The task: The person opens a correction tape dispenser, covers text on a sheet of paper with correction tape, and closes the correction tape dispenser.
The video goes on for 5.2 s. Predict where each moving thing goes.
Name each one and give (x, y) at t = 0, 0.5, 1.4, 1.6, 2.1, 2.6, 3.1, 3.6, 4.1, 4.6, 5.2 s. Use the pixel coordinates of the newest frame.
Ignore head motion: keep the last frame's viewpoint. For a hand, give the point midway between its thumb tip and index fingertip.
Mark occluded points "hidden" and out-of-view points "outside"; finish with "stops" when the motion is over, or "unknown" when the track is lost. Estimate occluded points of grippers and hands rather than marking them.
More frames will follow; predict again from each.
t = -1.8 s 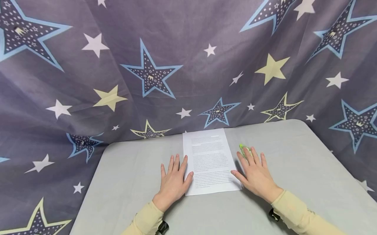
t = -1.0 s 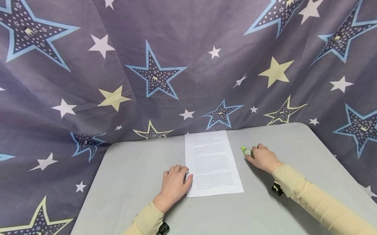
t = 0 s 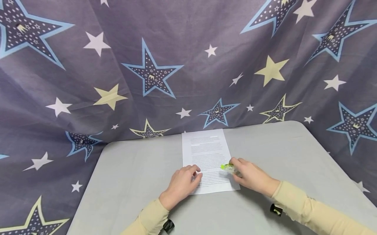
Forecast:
green correction tape dispenser: (229, 168) (222, 171) (221, 175) (221, 176) (221, 176) (226, 169) (228, 153) (224, 144) (221, 143) (219, 143) (213, 143)
left hand: (195, 172) (206, 173) (210, 178) (211, 181) (215, 180) (195, 167) (190, 156) (191, 156) unknown
right hand: (226, 169) (218, 173) (216, 175) (216, 177) (216, 178) (220, 169) (222, 154) (219, 144) (216, 145) (214, 144) (209, 145)

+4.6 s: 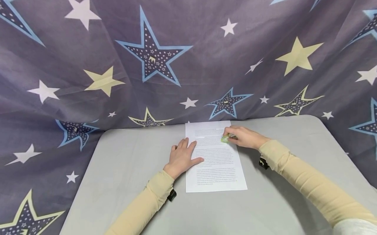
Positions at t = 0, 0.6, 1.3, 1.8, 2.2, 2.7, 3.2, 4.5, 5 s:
green correction tape dispenser: (227, 138) (220, 139) (217, 139) (212, 140) (210, 141) (209, 140) (209, 141) (212, 140) (216, 140)
right hand: (221, 139) (215, 139) (212, 140) (207, 140) (205, 141) (206, 140) (205, 141) (210, 140) (213, 139)

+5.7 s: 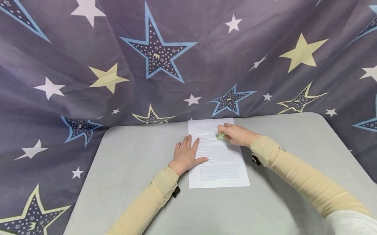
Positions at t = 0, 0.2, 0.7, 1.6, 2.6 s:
green correction tape dispenser: (222, 136) (223, 133) (235, 142) (237, 173) (232, 177)
left hand: (198, 148) (198, 148) (199, 151) (220, 175) (222, 182)
right hand: (218, 136) (218, 133) (230, 143) (233, 174) (226, 177)

